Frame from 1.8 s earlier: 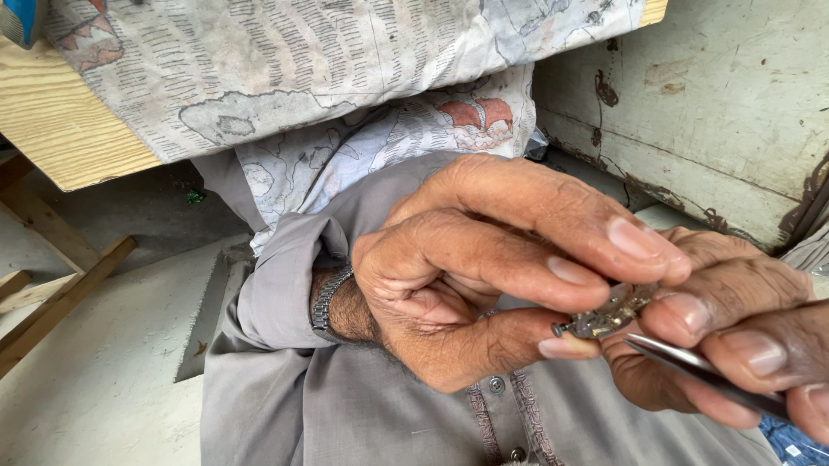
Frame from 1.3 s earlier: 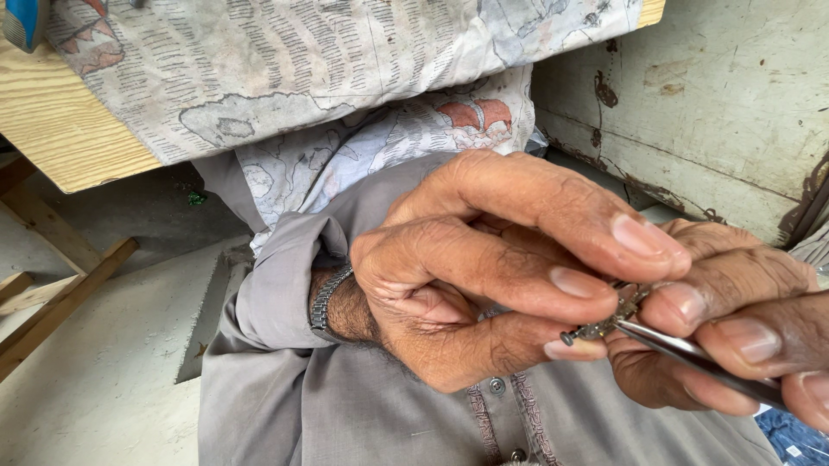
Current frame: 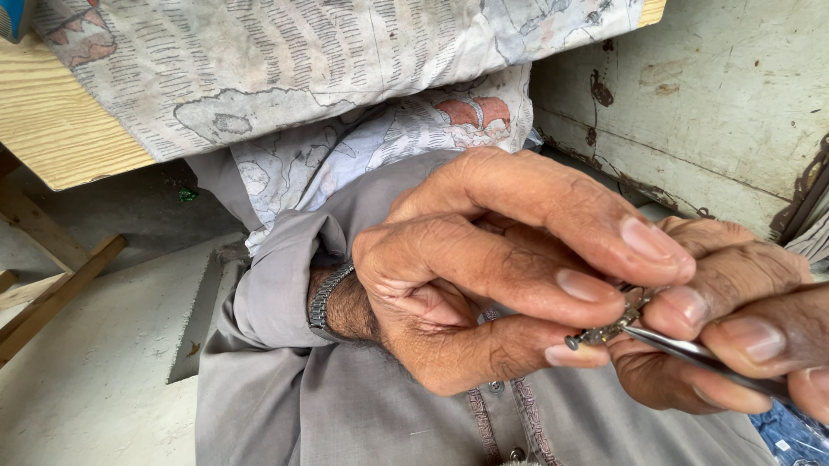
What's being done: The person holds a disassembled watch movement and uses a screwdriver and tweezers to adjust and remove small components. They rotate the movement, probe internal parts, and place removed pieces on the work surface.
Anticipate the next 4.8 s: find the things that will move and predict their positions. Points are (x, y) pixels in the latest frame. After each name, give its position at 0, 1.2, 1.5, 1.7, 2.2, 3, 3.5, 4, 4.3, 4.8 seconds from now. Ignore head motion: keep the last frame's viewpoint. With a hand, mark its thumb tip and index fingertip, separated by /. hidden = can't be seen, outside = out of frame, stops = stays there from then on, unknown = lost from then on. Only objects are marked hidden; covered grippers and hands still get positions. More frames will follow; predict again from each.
round metal watch movement: (611, 325) (572, 333) (604, 340) (609, 329) (619, 333) (627, 343) (616, 324) (662, 339) (652, 332) (608, 345)
steel tweezers: (712, 362) (570, 94) (749, 112) (777, 289) (724, 350) (736, 359) (753, 283) (759, 197) (762, 156) (766, 99)
left hand: (568, 341)/(587, 293) (534, 361)/(556, 291) (550, 353)/(596, 279) (558, 353)/(602, 268) (567, 346)/(614, 285) (576, 356)/(628, 287) (567, 340)/(622, 266) (623, 345)/(669, 290) (609, 342)/(655, 288) (560, 355)/(619, 290)
right hand: (736, 386)/(775, 341) (562, 67)/(555, 73) (613, 107)/(608, 102) (650, 149)/(649, 130) (713, 342)/(727, 302) (736, 381)/(799, 343) (821, 277)/outside outside outside/(474, 22) (616, 111)/(669, 68)

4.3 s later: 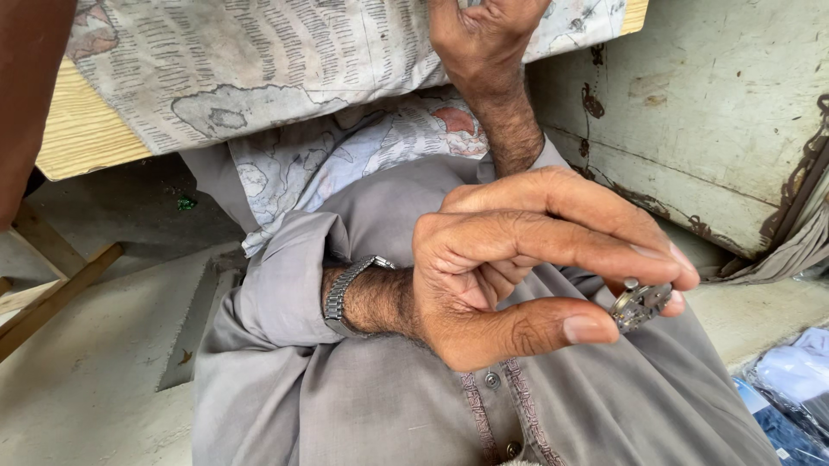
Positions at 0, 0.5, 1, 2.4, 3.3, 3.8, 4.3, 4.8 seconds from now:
round metal watch movement: (640, 306) (597, 309) (589, 303) (566, 293) (629, 305) (625, 306) (632, 303) (575, 313)
steel tweezers: (742, 151) (746, 100) (701, 342) (709, 272) hidden hidden hidden hidden
left hand: (600, 318)/(642, 264) (553, 322)/(607, 257) (546, 315)/(592, 253) (530, 310)/(577, 242) (599, 314)/(638, 265) (593, 311)/(632, 267) (594, 306)/(638, 259) (520, 316)/(578, 261)
right hand: outside/(473, 30) (608, 112)/(656, 71) (709, 370)/(745, 323) (776, 296)/(811, 240) outside/(499, 31) outside/(488, 35) (504, 16)/(467, 13) (725, 256)/(749, 228)

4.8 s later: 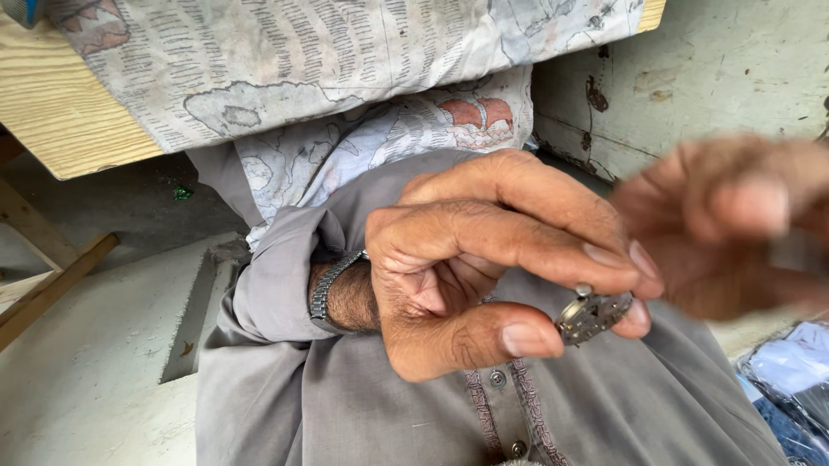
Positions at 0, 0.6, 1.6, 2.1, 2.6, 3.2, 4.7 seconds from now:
round metal watch movement: (593, 317) (607, 327) (609, 330) (241, 334) (506, 318) (610, 332) (601, 333)
steel tweezers: hidden (696, 338) (733, 361) (600, 34) (617, 154) (647, 372) (635, 353)
left hand: (535, 319)/(598, 265) (555, 328)/(610, 278) (537, 331)/(605, 286) (205, 363)/(191, 277) (444, 315)/(501, 256) (545, 353)/(588, 294) (546, 357)/(586, 282)
right hand: (733, 258)/(760, 231) (671, 366)/(723, 334) (748, 350)/(781, 314) outside/(562, 5) outside (645, 353)/(708, 390) (664, 329)/(693, 349)

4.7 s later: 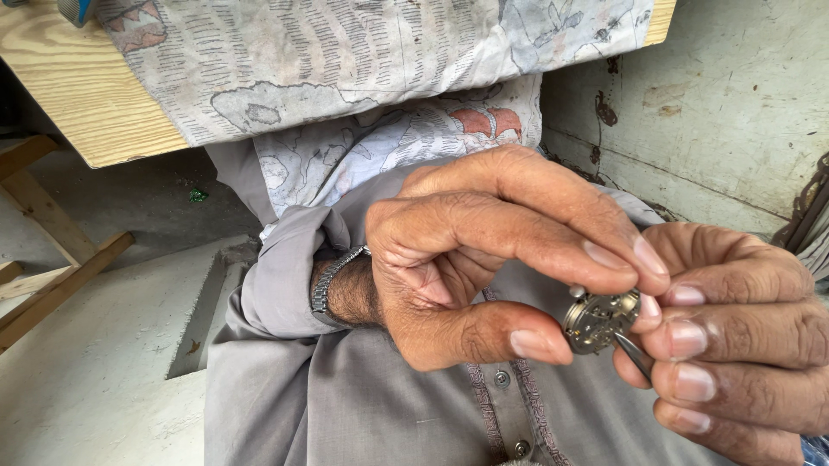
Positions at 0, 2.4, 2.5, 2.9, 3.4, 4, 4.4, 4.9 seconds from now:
steel tweezers: (640, 359) hidden hidden hidden (713, 248) (594, 118) (634, 348) (632, 322)
small metal watch disc: hidden hidden hidden (611, 323) (601, 287) (581, 283) (571, 271) (557, 256)
left hand: (546, 344)/(587, 269) (330, 25)/(315, 3) (382, 86)/(363, 37) (570, 312)/(580, 290) (582, 307)/(564, 260) (556, 281)/(520, 270) (545, 275)/(518, 261) (529, 260)/(511, 249)

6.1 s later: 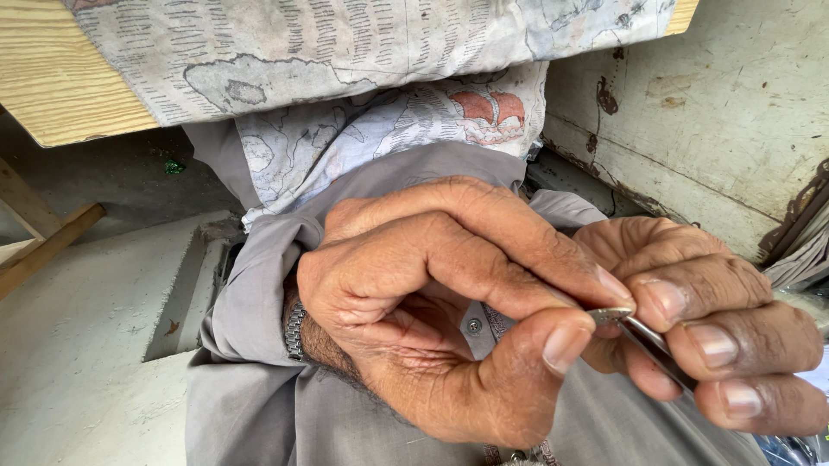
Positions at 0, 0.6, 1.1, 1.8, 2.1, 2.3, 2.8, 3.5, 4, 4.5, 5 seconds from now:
steel tweezers: (662, 357) (656, 349) (656, 314) (664, 359) (663, 357) (655, 339) (654, 334) (654, 332) (668, 336) (658, 327) (650, 328)
small metal watch disc: (609, 315) (598, 312) (585, 311) (584, 317) (590, 312) (585, 305) (577, 303) (572, 303) hidden hidden hidden
left hand: (580, 314)/(558, 290) (560, 302)/(554, 296) (546, 316)/(535, 287) (585, 313)/(534, 313) (585, 300)/(540, 312) (577, 291)/(533, 311) (581, 289)/(534, 309) (569, 285)/(525, 305) (607, 285)/(535, 303) (602, 276)/(536, 302) (591, 291)/(532, 301)
right hand: (634, 361)/(678, 348) (622, 365)/(698, 361) (728, 362)/(727, 332) (714, 383)/(754, 359) (671, 376)/(715, 352) (672, 378)/(728, 355) (690, 385)/(754, 356) (651, 360)/(697, 330) (671, 346)/(729, 319) (698, 339)/(763, 317) (692, 342)/(766, 334)

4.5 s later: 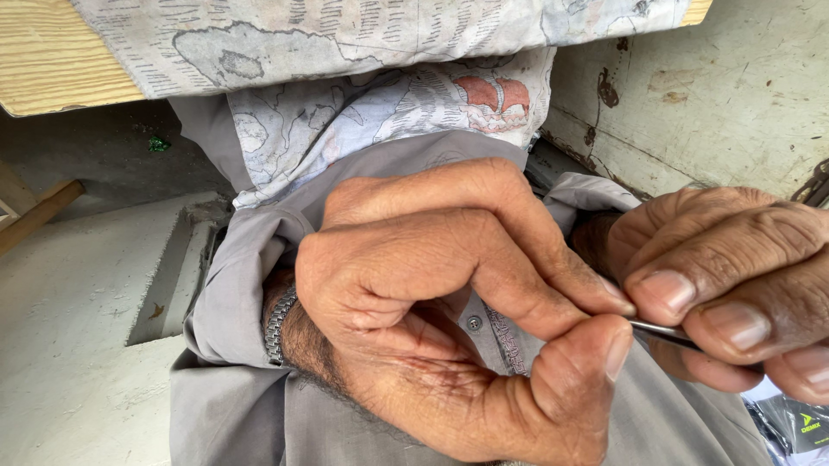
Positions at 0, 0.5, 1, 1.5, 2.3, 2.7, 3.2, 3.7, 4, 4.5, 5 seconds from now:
steel tweezers: (676, 338) (666, 338) (665, 335) (658, 334) (647, 330) (682, 366) (665, 350) (655, 337) (664, 340) (657, 333) (682, 360)
left hand: (665, 296)/(572, 316) (647, 310)/(567, 313) (622, 318)/(561, 313) (633, 312)/(562, 298) (619, 309)/(549, 288) (633, 322)/(554, 306) (599, 313)/(541, 294) (597, 312)/(547, 291) (602, 313)/(545, 292) (588, 314)/(539, 287) (579, 306)/(532, 280)
right hand: (717, 352)/(794, 334) (709, 354)/(793, 351) (656, 330)/(725, 323) (691, 334)/(781, 328) (677, 336)/(713, 311) (666, 364)/(728, 344) (666, 383)/(707, 350) (657, 376)/(754, 377) (658, 373)/(784, 371) (639, 369)/(736, 364) (652, 377)/(714, 337)

